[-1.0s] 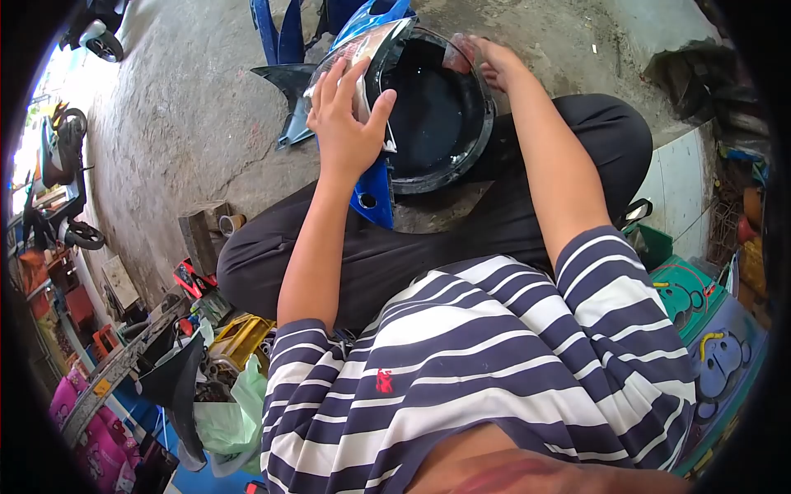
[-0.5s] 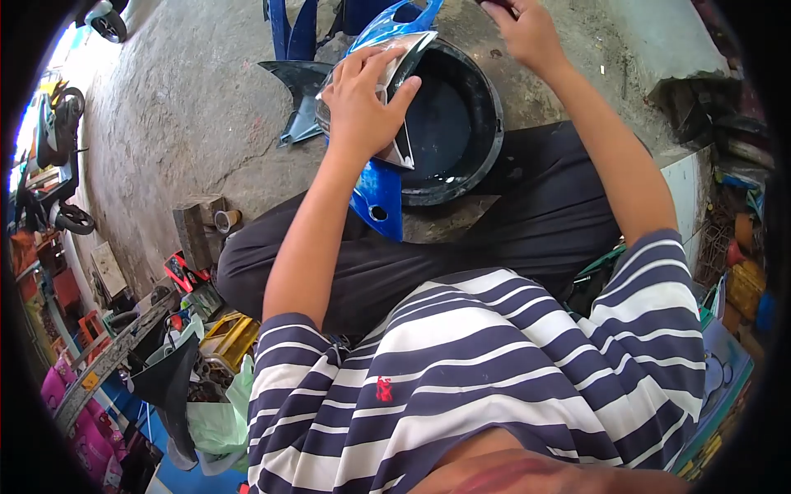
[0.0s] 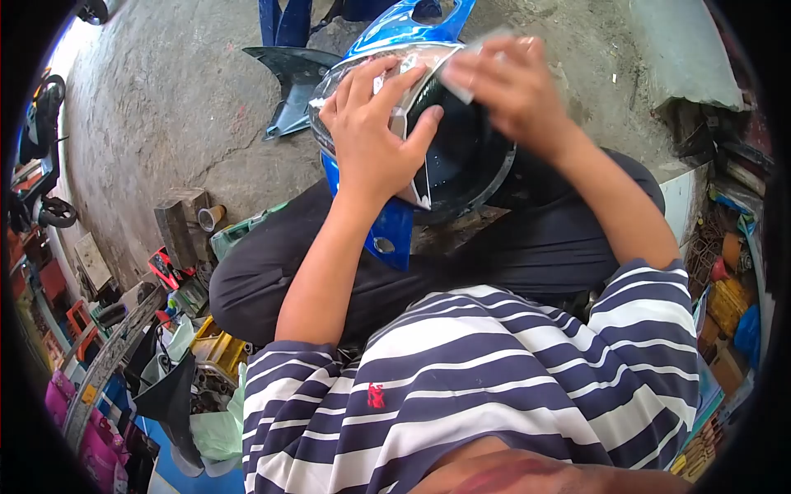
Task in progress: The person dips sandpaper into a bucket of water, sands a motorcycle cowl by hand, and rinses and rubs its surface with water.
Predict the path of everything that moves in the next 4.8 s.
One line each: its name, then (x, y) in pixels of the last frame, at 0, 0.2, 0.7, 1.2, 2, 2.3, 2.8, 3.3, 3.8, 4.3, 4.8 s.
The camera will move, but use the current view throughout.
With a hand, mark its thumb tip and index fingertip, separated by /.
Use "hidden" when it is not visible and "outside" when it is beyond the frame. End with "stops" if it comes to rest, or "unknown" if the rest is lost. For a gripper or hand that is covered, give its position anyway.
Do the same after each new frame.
small piece of sandpaper: (467, 72) (472, 63) (458, 80) (456, 72) (473, 53) (460, 68) (448, 84) (448, 81) (452, 76) (457, 69) (457, 66)
left hand: (433, 114)/(421, 69) (433, 115)/(421, 73) (431, 117)/(419, 71) (428, 118)/(419, 72) (430, 117)/(416, 72) (425, 117)/(416, 73) (413, 117)/(415, 75) stops
right hand: (480, 88)/(448, 76) (485, 81)/(455, 64) (478, 92)/(451, 73) (481, 90)/(454, 69) (482, 82)/(466, 59) (476, 88)/(459, 67) (467, 98)/(453, 79) (471, 88)/(458, 72) (474, 85)/(463, 69) stops

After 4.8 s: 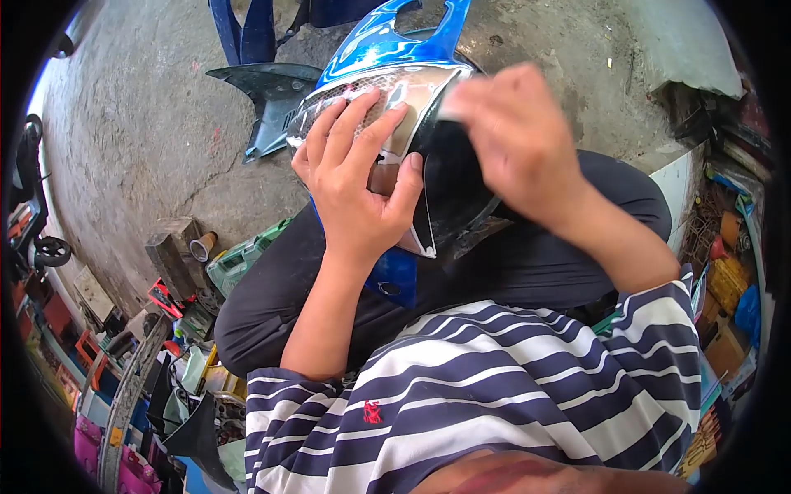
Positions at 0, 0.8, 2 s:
small piece of sandpaper: (455, 99) (467, 76) (465, 81)

